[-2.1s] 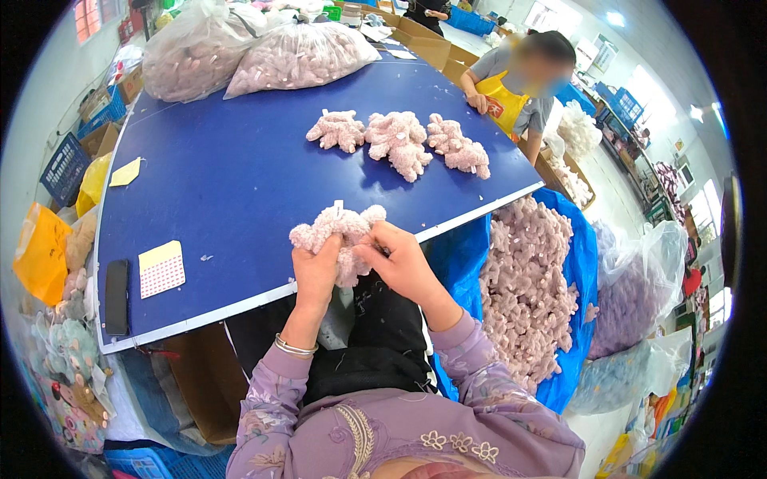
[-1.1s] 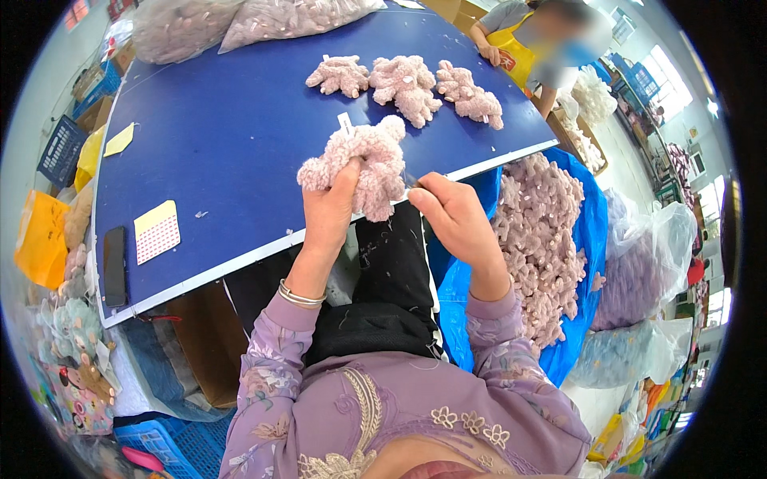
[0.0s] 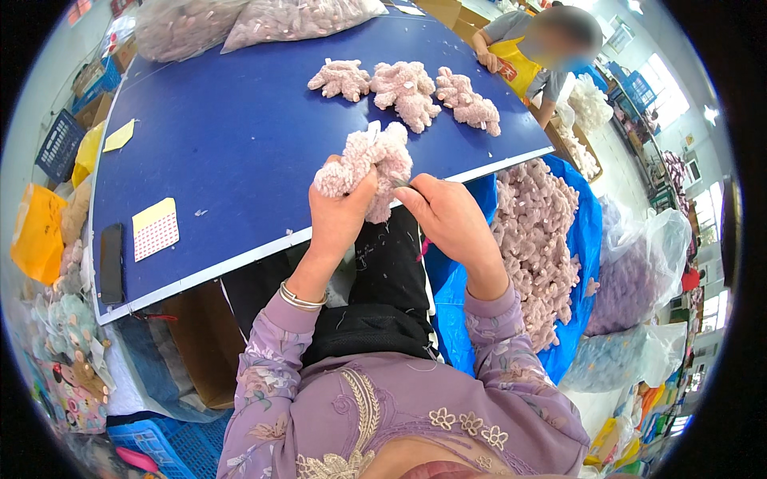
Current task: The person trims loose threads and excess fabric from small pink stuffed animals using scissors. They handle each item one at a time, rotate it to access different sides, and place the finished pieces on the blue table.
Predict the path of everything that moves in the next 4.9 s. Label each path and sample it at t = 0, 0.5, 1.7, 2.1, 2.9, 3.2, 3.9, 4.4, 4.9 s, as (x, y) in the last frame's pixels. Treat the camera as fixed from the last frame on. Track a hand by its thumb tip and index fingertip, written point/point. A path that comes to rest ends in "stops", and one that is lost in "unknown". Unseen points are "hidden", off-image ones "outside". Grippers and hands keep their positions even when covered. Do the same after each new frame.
pink stuffed animal: (369, 165) (373, 170) (462, 212) (469, 239) hidden hidden hidden hidden hidden
thread scissors with pink cord: (401, 186) (397, 189) hidden hidden (505, 261) (503, 262) hidden hidden hidden
left hand: (371, 171)/(366, 171) (382, 186)/(369, 184) (438, 209)/(441, 203) (458, 255)/(459, 249) (418, 160)/(418, 153) (422, 126)/(422, 112) (370, 104)/(372, 85) (395, 128)/(391, 106) (334, 90)/(325, 68)
right hand: (399, 192)/(419, 202) (398, 193)/(415, 202) (480, 218)/(470, 212) (488, 243)/(481, 239) (501, 258)/(492, 262) (498, 260)/(490, 264) (603, 345)/(609, 347) (531, 93)/(535, 68) (418, 109)/(413, 105)

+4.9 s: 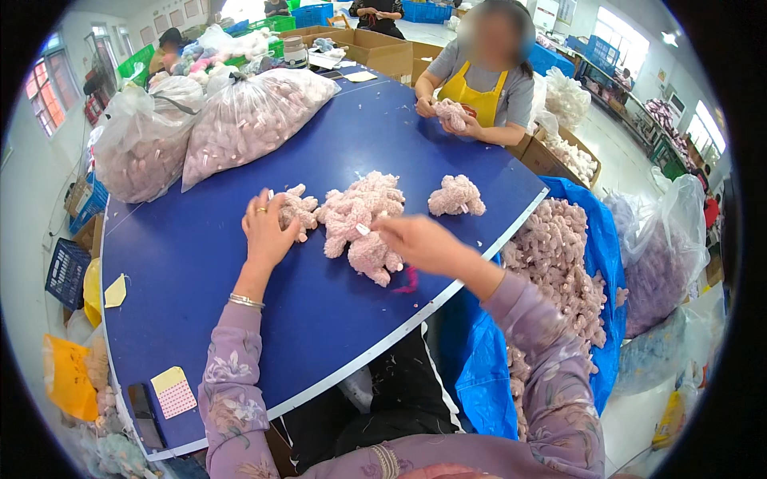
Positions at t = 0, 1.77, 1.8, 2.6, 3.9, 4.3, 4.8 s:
thread scissors with pink cord: hidden (288, 239) (287, 240) (291, 247) (286, 252) (349, 226) (424, 195)
pink stuffed animal: (294, 211) (265, 284) (263, 285) (241, 294) (253, 281) (478, 133) hidden
pink stuffed animal: (349, 214) (349, 214) (349, 214) (349, 214) (349, 214) (351, 208) (385, 196)
left hand: (293, 221)/(277, 198) (249, 283)/(258, 273) (249, 283)/(257, 272) (209, 283)/(237, 272) (232, 284)/(243, 274) (227, 285)/(245, 286) (239, 289)/(253, 294)
right hand: (378, 237)/(374, 228) (283, 226)/(271, 247) (282, 228)/(272, 249) (279, 245)/(282, 264) (276, 266)/(277, 266) (357, 214)/(364, 188) (408, 201)/(404, 202)

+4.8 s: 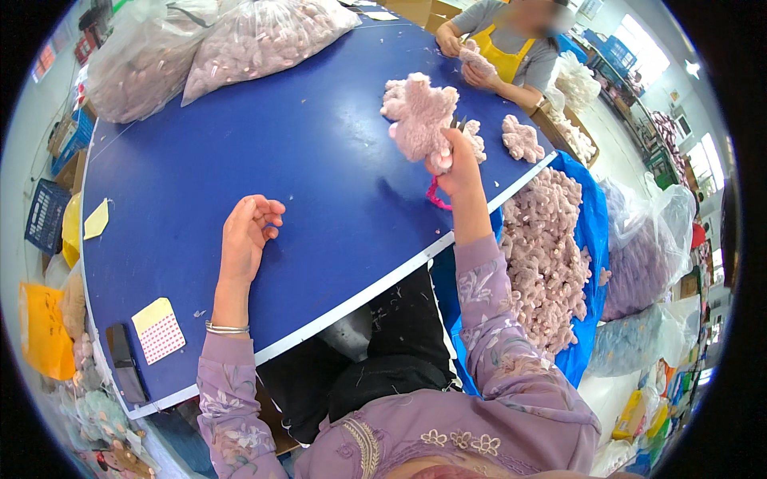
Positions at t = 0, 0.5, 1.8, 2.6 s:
thread scissors with pink cord: (459, 127) hidden (386, 191) (385, 185)
pink stuffed animal: (422, 120) (479, 149) (351, 183) (351, 173)
left hand: (250, 199)/(266, 205) (288, 198)/(297, 194) (339, 170)/(349, 165) (330, 166)/(341, 163)
right hand: (442, 130)/(437, 130) (504, 164)/(484, 156) (369, 198)/(373, 183) (376, 194)/(398, 205)

